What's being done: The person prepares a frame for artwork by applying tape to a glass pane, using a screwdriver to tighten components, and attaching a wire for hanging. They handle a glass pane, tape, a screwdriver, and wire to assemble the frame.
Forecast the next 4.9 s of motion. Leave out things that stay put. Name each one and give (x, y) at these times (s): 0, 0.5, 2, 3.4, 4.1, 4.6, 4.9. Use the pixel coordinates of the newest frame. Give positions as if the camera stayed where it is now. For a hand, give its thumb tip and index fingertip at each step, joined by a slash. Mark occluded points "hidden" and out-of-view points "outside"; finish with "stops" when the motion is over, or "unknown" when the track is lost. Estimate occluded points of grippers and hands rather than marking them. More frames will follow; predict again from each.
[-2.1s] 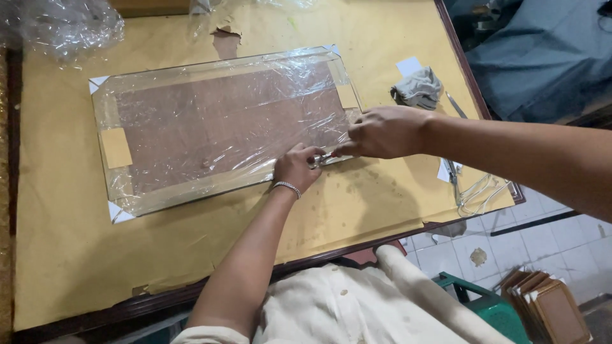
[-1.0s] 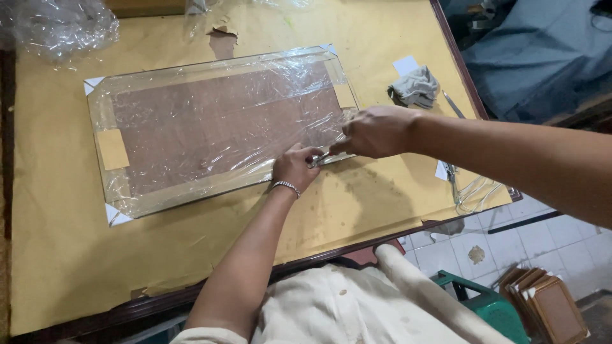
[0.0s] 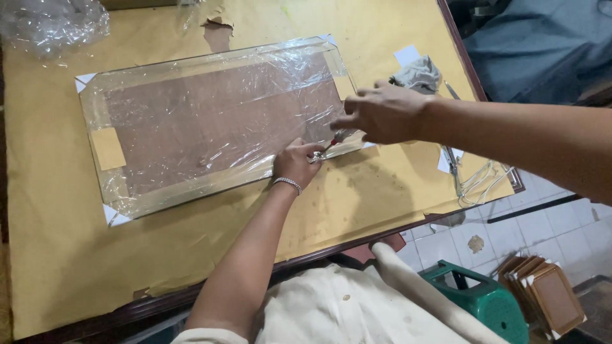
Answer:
screwdriver with red collar: (338, 139) (345, 144) (390, 144) (480, 128) (485, 124) (468, 119) (473, 108)
small metal ring hanger: hidden hidden hidden hidden hidden (445, 131) (422, 134)
left hand: (320, 162)/(325, 152) (322, 162)/(325, 151) (322, 163)/(327, 159) (436, 155)/(434, 158) (431, 150)/(432, 147) (435, 138)/(430, 135) (423, 139)/(417, 130)
right hand: (367, 138)/(335, 123) (350, 144)/(355, 126) (408, 147)/(398, 154) (486, 138)/(485, 136) (491, 134)/(488, 137) (460, 132)/(458, 131) (475, 115)/(473, 111)

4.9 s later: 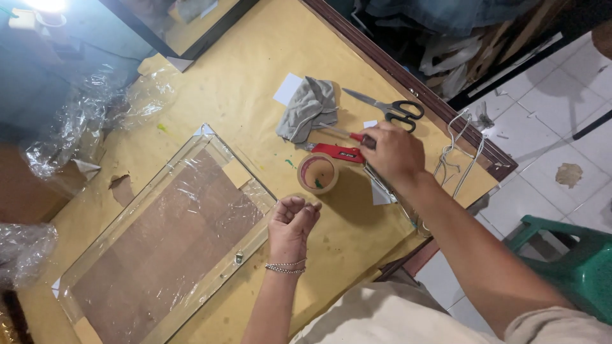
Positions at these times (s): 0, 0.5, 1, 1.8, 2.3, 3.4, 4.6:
screwdriver with red collar: (357, 137) (351, 130) (280, 222) (205, 284) (206, 273) (215, 232) (131, 156)
small metal ring hanger: (310, 203) (293, 212) (249, 246) (194, 303) (200, 290) (163, 235) (165, 167)
left hand: (312, 208)/(302, 201) (296, 218)/(287, 209) (251, 252)/(236, 240) (198, 308)/(189, 290) (206, 299)/(199, 280) (162, 237)/(162, 235) (165, 170)/(166, 163)
right hand: (361, 146)/(362, 138) (354, 141)/(363, 138) (264, 253)/(269, 241) (192, 312)/(199, 297) (198, 296)/(202, 287) (228, 251)/(224, 218) (142, 157)/(131, 151)

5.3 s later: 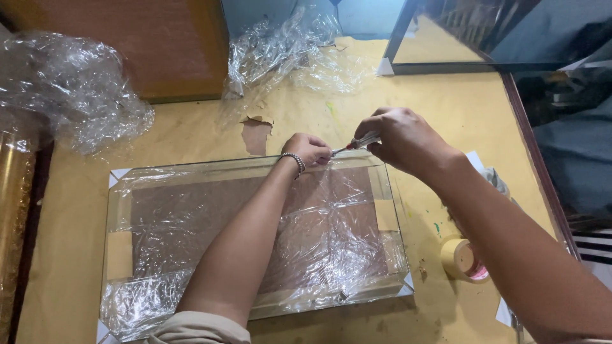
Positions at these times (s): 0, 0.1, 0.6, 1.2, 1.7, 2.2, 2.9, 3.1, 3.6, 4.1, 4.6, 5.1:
screwdriver with red collar: (359, 143) (355, 142) (349, 139) (344, 142) (346, 141) (350, 144) (351, 143) (353, 141) (352, 139) (350, 148) stops
left hand: (330, 157)/(330, 150) (331, 157)/(331, 150) (330, 157)/(331, 150) (330, 158)/(332, 152) (330, 157)/(330, 150) (329, 160)/(332, 155) (331, 162)/(334, 154) (330, 160)/(332, 152) (323, 157)/(329, 153) (328, 184)/(330, 168) (340, 190)/(336, 166) (341, 192)/(337, 162)
right hand: (368, 148)/(354, 141) (365, 146)/(351, 141) (353, 128)/(354, 132) (347, 128)/(349, 135) (355, 125)/(349, 132) (363, 140)/(349, 142) (354, 120)/(375, 124) (373, 139)/(349, 126) (374, 129)/(344, 121) (358, 137)/(354, 125) (369, 139)/(345, 127) (372, 138)/(345, 134)

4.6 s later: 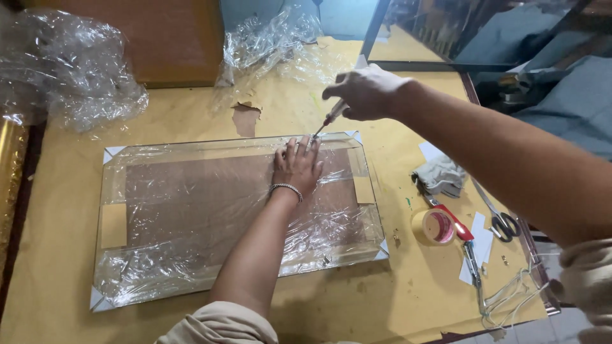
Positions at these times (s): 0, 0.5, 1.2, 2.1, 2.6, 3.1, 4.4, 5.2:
right hand: (345, 111)/(324, 100) (347, 109)/(324, 107) (337, 102)/(348, 107) (343, 92)/(348, 105) (355, 108)/(346, 105) (334, 102)/(346, 116) (341, 105)/(335, 112) (343, 104)/(348, 105)

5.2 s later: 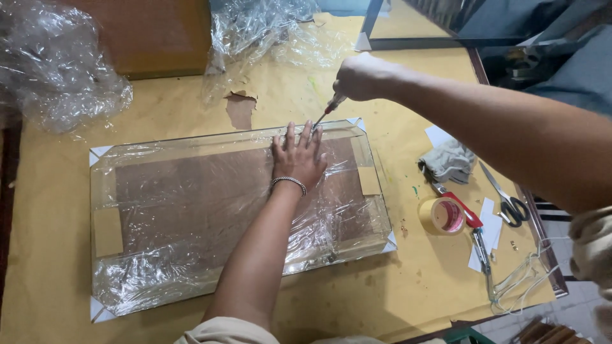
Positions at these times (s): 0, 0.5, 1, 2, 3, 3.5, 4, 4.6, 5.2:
screwdriver with red collar: (332, 106) (329, 107) (325, 112) (337, 100) (351, 130) (399, 215) stops
white hanging cord: (523, 279) (523, 279) (523, 279) (523, 279) (523, 279) (523, 279) (523, 279) (544, 282) outside
left hand: (325, 156)/(319, 127) (327, 157)/(320, 126) (325, 157)/(318, 126) (325, 153)/(319, 124) (325, 153)/(322, 131) (334, 240)/(323, 209) (387, 256)/(381, 234) (485, 282)/(482, 265) (611, 316)/(601, 262)
right hand: (347, 90)/(353, 90) (332, 94)/(341, 105) (327, 110)/(326, 111) (348, 102)/(338, 71) (373, 122)/(370, 137) (405, 258)/(404, 232) (515, 279)/(517, 266) (587, 273)/(584, 273) outside

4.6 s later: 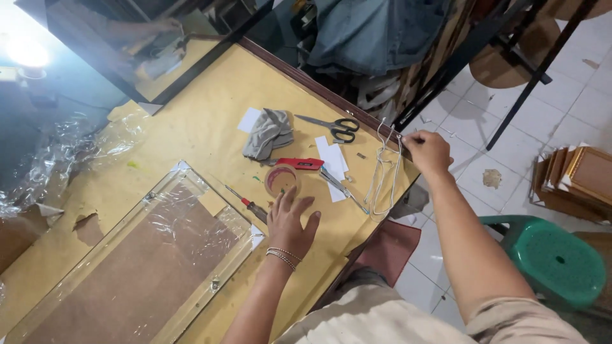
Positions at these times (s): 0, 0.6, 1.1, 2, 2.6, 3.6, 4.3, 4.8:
white hanging cord: (385, 170) (375, 171) (242, 187) (242, 229) (268, 208) stops
left hand: (318, 215)/(313, 202) (343, 188)/(322, 151) (117, 253)/(140, 266) (183, 285)/(182, 282) (198, 290)/(194, 277) (209, 287)/(209, 279) (213, 290)/(208, 283) (210, 287)/(208, 288)
right hand: (403, 140)/(408, 139) (370, 128)/(373, 123) (346, 97)/(348, 104) (160, 275)/(173, 285) (207, 258)/(213, 256) (214, 271)/(213, 268) (214, 275)/(216, 272) (212, 283)/(206, 277)

